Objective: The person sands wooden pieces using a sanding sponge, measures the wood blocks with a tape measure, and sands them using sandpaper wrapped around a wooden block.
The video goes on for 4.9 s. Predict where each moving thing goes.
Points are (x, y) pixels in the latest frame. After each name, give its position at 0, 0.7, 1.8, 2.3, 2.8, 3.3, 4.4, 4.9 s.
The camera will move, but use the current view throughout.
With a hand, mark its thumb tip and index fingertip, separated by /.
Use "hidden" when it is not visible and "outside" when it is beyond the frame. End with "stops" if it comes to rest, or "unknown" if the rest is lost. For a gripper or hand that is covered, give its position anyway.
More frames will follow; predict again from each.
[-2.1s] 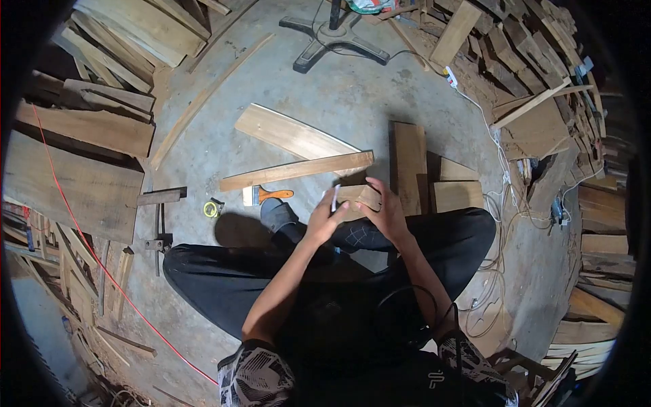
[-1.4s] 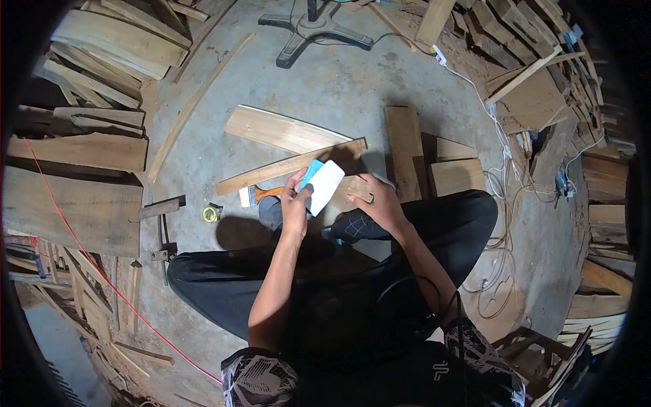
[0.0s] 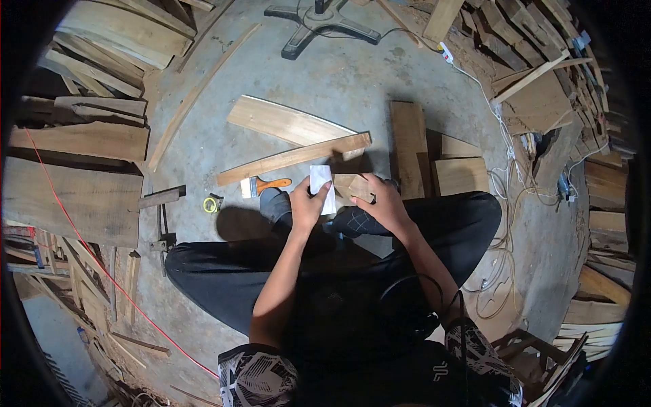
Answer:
folded white and blue sandpaper: (322, 188) (320, 189) (310, 185) (312, 187) (325, 190) (338, 191) (345, 181) (352, 183)
left hand: (328, 184)/(322, 180) (328, 189)/(327, 184) (316, 184)/(311, 181) (314, 187)/(310, 182) (328, 188)/(323, 181) (345, 188)/(343, 182) (335, 189)/(337, 182) (349, 192)/(352, 179)

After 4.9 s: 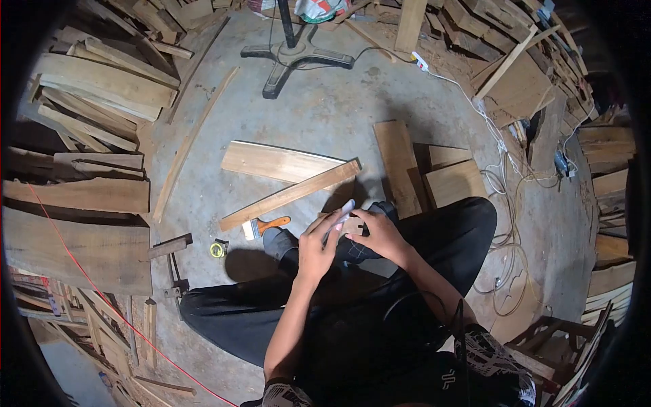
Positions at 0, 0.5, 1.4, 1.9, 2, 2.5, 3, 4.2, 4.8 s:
short wooden board: (350, 227) (348, 227) (350, 224) (353, 220) (352, 221) (350, 223) (353, 225) (349, 219) (347, 211)
folded white and blue sandpaper: (340, 217) (340, 213) (344, 214) (339, 211) (341, 213) (333, 211) (341, 214) (335, 215) (323, 208)
left hand: (338, 226)/(339, 213) (332, 222)/(335, 212) (335, 226)/(340, 213) (342, 225)/(346, 208) (345, 227)/(349, 209) (336, 225)/(341, 204) (342, 229)/(348, 208) (332, 223)/(331, 210) (327, 213)/(328, 205)
right hand: (350, 235)/(353, 213) (351, 235)/(359, 216) (349, 233)/(358, 212) (352, 219)/(354, 200) (351, 221)/(352, 204) (349, 223)/(349, 207) (348, 222)/(349, 206) (348, 226)/(350, 206) (369, 217)/(376, 200)

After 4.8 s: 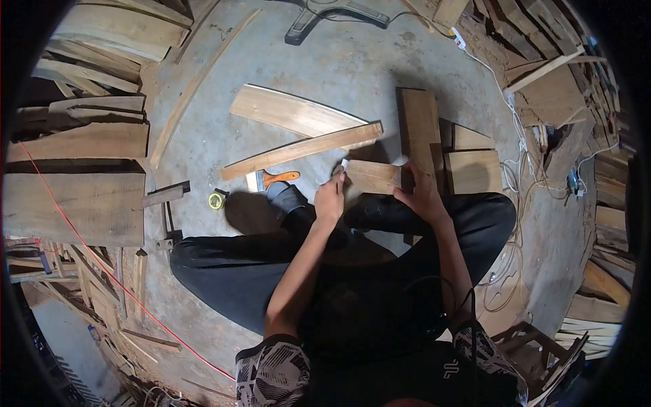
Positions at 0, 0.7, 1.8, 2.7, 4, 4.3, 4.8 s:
short wooden board: (370, 178) (371, 163) (378, 167) (377, 168) (378, 171) (377, 184) (375, 188)
folded white and blue sandpaper: (343, 170) (357, 172) (367, 177) (363, 175) (338, 178) (339, 178) (338, 184)
left hand: (347, 176)/(348, 168) (362, 183)/(363, 172) (367, 178)/(365, 168) (367, 181)/(362, 169) (342, 175)/(323, 162) (346, 174)/(342, 169) (345, 181)/(340, 174)
right hand: (394, 190)/(404, 173) (389, 178)/(395, 145) (387, 191)/(391, 154) (389, 189)/(391, 152) (379, 180)/(404, 152) (385, 194)/(394, 167) (385, 199)/(390, 173)

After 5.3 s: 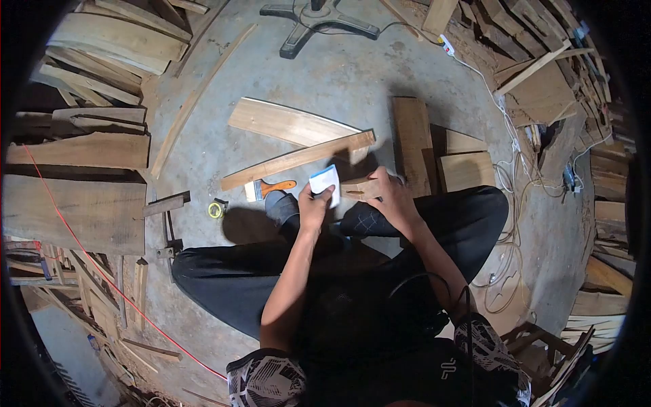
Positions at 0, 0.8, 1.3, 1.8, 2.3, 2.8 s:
short wooden board: (361, 190) (358, 191) (358, 191) (358, 191) (352, 177) (354, 138)
folded white and blue sandpaper: (325, 186) (328, 196) (326, 195) (324, 194) (308, 181) (307, 163)
left hand: (332, 186)/(329, 183) (332, 202)/(331, 194) (330, 198)/(330, 194) (327, 199)/(327, 194) (308, 177)/(296, 169) (298, 159)/(278, 153)
right hand: (370, 198)/(375, 177) (358, 199)/(368, 179) (358, 199)/(368, 179) (358, 199)/(368, 179) (352, 183)/(364, 163) (346, 104)/(359, 98)

